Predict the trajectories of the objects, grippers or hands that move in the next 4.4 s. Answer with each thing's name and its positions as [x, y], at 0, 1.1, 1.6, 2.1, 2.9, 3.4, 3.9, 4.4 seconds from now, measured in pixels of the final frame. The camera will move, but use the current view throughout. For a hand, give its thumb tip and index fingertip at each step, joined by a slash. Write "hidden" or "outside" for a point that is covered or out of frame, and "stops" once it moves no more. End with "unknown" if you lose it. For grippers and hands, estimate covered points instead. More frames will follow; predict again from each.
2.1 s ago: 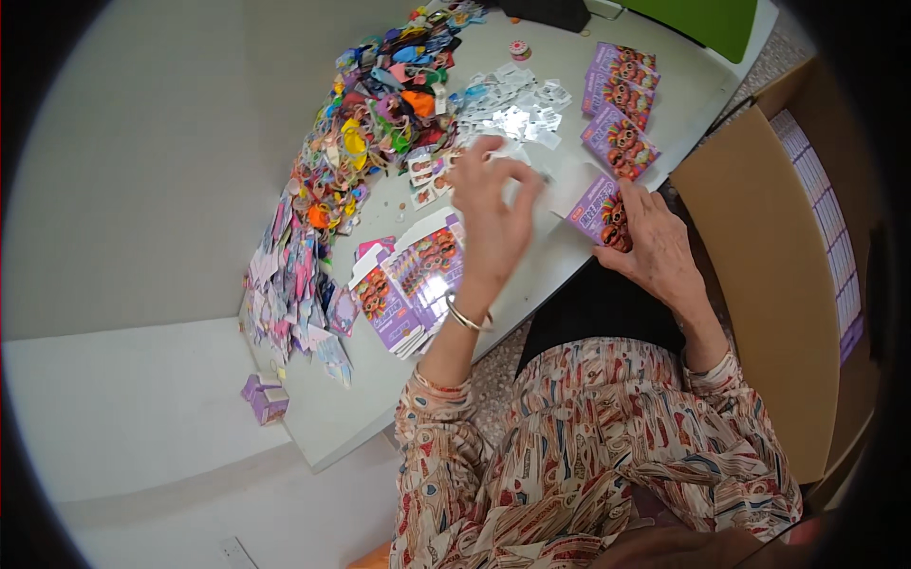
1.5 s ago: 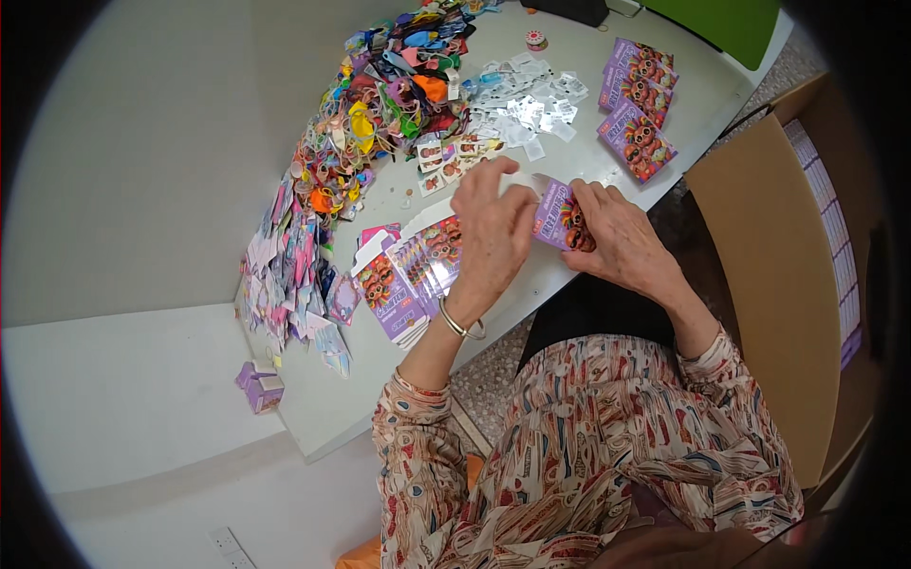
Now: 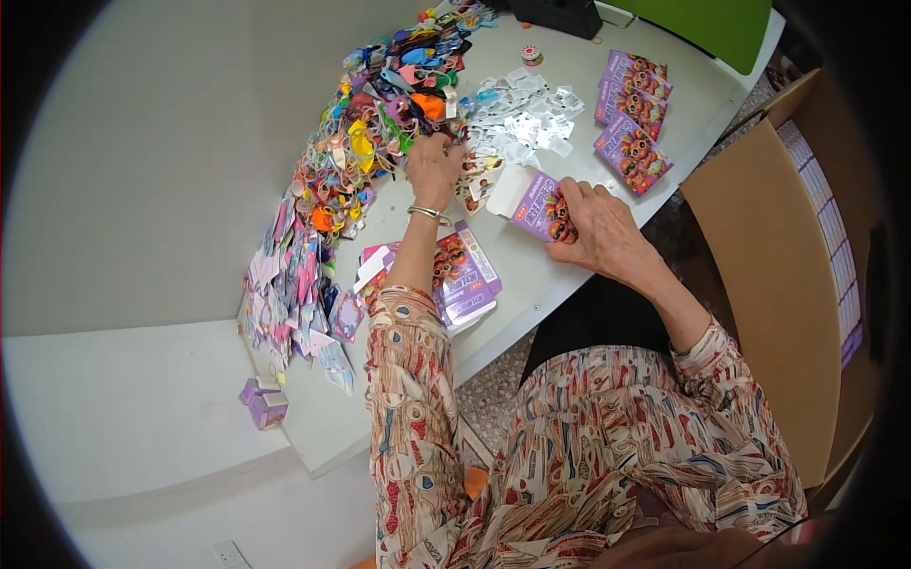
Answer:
purple cartoon-printed box: [544, 208] [531, 214] [541, 208] [553, 197] [539, 227] [542, 218] [550, 223] [552, 226]
illustrated card packet: hidden hidden hidden [312, 284] [314, 281] [510, 192] [528, 218] [536, 225]
left hand: [460, 148]/[449, 146] [484, 197]/[488, 188] [334, 229]/[339, 229] [313, 274]/[318, 274] [320, 289]/[317, 285] [487, 217]/[469, 181] [497, 250]/[490, 234] [516, 265]/[521, 249]
right hand: [558, 246]/[570, 194] [546, 251]/[556, 199] [548, 239]/[559, 174] [546, 238]/[566, 175] [545, 249]/[553, 192] [539, 249]/[556, 188] [546, 249]/[563, 187] [546, 248]/[563, 188]

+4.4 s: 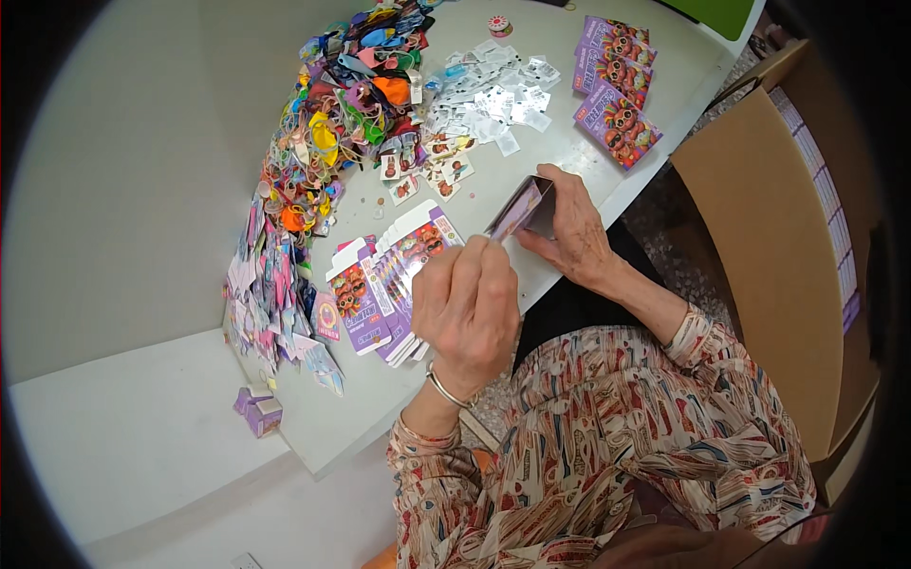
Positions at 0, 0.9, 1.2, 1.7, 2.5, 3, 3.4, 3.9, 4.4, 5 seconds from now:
purple cartoon-printed box: [531, 208] [520, 190] [522, 189] [524, 190] [514, 188] [509, 190] [512, 192] [517, 194] stops
small colorful hair tie: hidden hidden hidden [327, 207] [429, 166] hidden hidden hidden hidden hidden
left hand: [495, 259]/[498, 243] [503, 209]/[492, 200] [499, 204]/[495, 191] [328, 218]/[323, 224] [419, 175]/[418, 166] [439, 198]/[423, 171] [506, 215]/[486, 182] [507, 208]/[496, 188] [498, 227]/[478, 193] [508, 219]/[497, 190]
right hand: [526, 231]/[541, 167] [524, 228]/[539, 165] [522, 227]/[539, 163] [522, 226]/[542, 159] [519, 227]/[536, 160] [515, 227]/[532, 155] [522, 231]/[527, 143] [519, 231]/[520, 145] [519, 229]/[505, 153] [520, 229]/[508, 153]

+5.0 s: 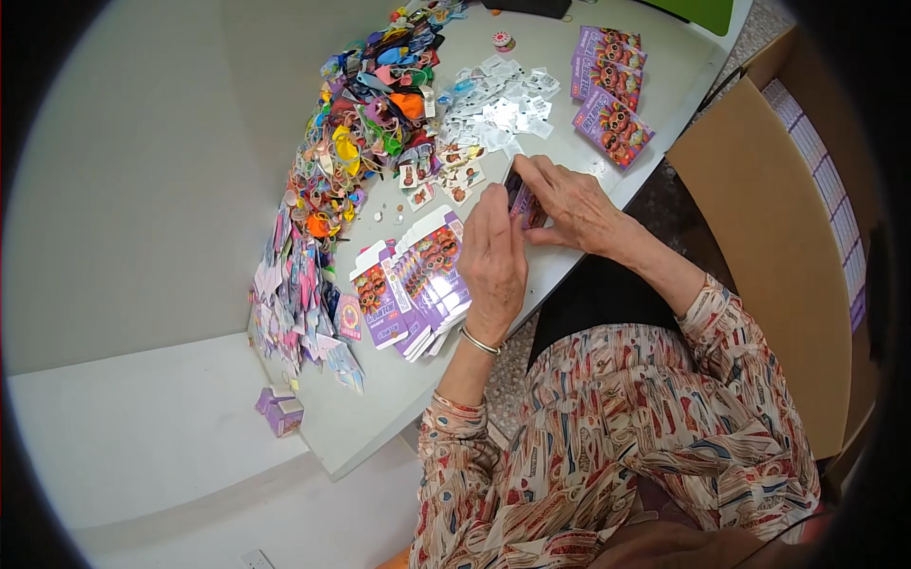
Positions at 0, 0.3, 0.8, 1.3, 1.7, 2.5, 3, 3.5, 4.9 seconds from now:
purple cartoon-printed box: [524, 199] [524, 194] [530, 202] [532, 211] [536, 210] [546, 216] [534, 211] stops
left hand: [517, 217]/[505, 190] [501, 204]/[486, 183] [519, 211]/[512, 208] [514, 222]/[509, 214] [527, 216]/[522, 215] [535, 209]/[530, 207] [504, 236]/[477, 209] [520, 230]/[486, 205] [498, 205]/[495, 186]
right hand: [530, 229]/[515, 157] [535, 229]/[531, 151] [540, 234]/[540, 168] [542, 246]/[543, 178] [544, 247]/[546, 178] [552, 249]/[535, 181] [542, 243]/[533, 173] [543, 239]/[537, 165] [540, 241]/[532, 175]

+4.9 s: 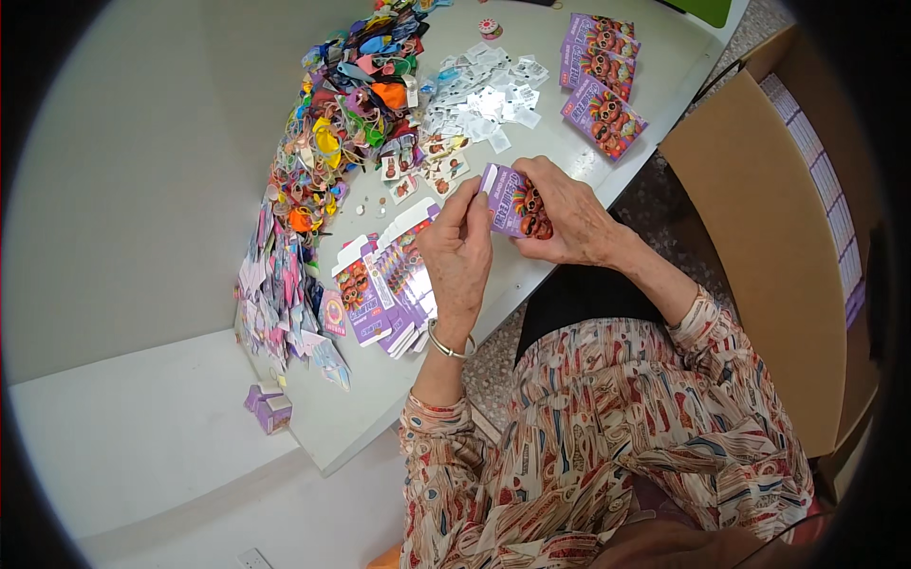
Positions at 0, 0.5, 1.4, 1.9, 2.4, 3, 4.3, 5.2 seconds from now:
purple cartoon-printed box: [515, 203] [521, 215] [532, 215] [530, 220] [528, 221] stops
left hand: [481, 198]/[477, 179] [489, 223]/[484, 198] [501, 218]/[500, 198] [499, 224]/[501, 205] [497, 226]/[500, 213] [500, 232]/[502, 217] [490, 240]/[492, 221] [499, 245]/[500, 238]
right hand: [525, 235]/[517, 167] [530, 246]/[520, 175] [533, 244]/[527, 173] [534, 250]/[522, 181] [532, 252]/[524, 183] [536, 257]/[518, 187] stops

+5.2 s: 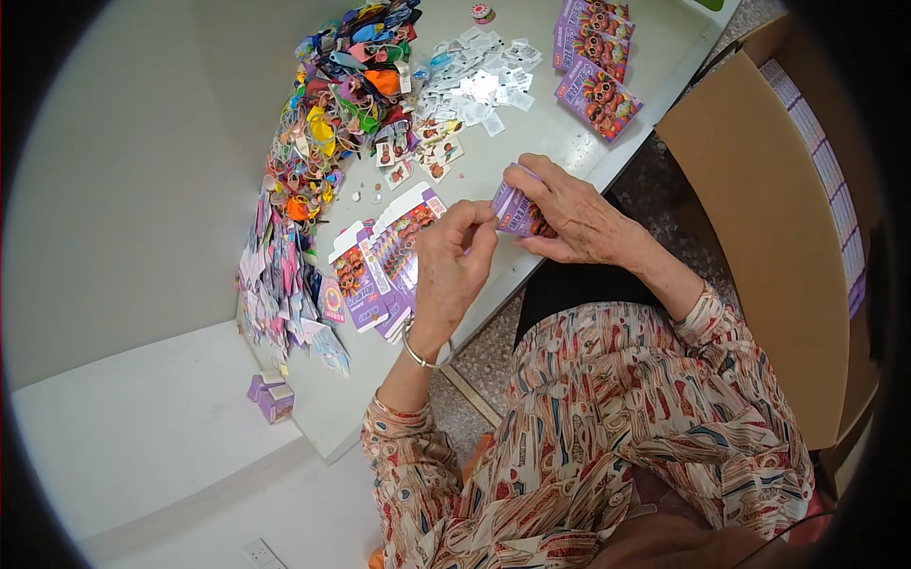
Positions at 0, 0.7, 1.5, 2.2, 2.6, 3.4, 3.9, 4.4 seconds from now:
purple cartoon-printed box: [520, 208] [522, 204] [581, 81] [560, 52] [574, 47] stops
purple cartoon-printed box: [408, 233] [408, 233] [408, 233] [408, 233] [408, 233] [408, 233] [418, 257] [474, 193]
purple cartoon-printed box: [598, 100] [598, 100] [588, 133] [570, 97] [575, 99] [564, 83] stops
left hand: [493, 228]/[494, 221] [500, 217]/[494, 204] [582, 153]/[550, 111] [594, 127]/[560, 101] [597, 139]/[565, 107] [559, 197]/[496, 127] [428, 209]/[413, 190] [462, 172]/[447, 151]
right hand: [531, 240]/[511, 172] [525, 243]/[512, 176] [607, 90]/[610, 72] [588, 59]/[592, 41] [598, 48]/[612, 33] [597, 87]/[612, 58] [480, 245]/[488, 187] [491, 224]/[513, 146]

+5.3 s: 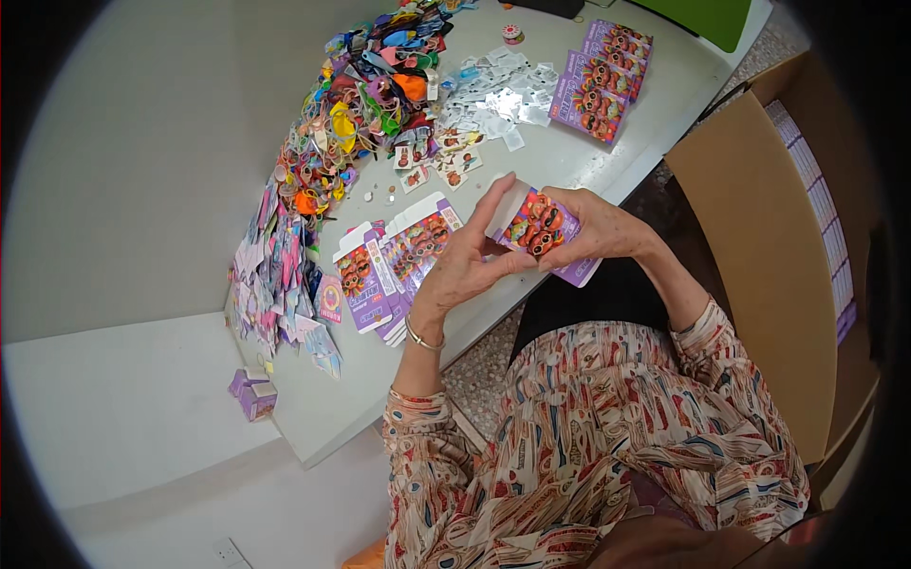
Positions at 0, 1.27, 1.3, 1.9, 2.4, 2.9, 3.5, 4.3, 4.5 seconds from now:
purple cartoon-printed box: [545, 232] [557, 237] [555, 237] [592, 183] [603, 168] [587, 176] [548, 181] [596, 159] [598, 160]
small cartoon sticker: hidden hidden hidden hidden hidden [471, 156] [508, 146] hidden hidden
left hand: [532, 253]/[506, 176] [519, 236]/[522, 210] [519, 239]/[521, 210] [555, 192]/[561, 184] [518, 147]/[502, 140] [468, 167]/[468, 161] [498, 162]/[497, 155] [496, 136]/[486, 124] [496, 136]/[487, 129]
right hand: [545, 269]/[532, 225] [552, 275]/[548, 230] [552, 275]/[548, 230] [569, 241]/[579, 147] [589, 206]/[616, 149] [582, 219]/[603, 158] [563, 221]/[576, 170] [585, 198]/[615, 147] [590, 202]/[617, 152]

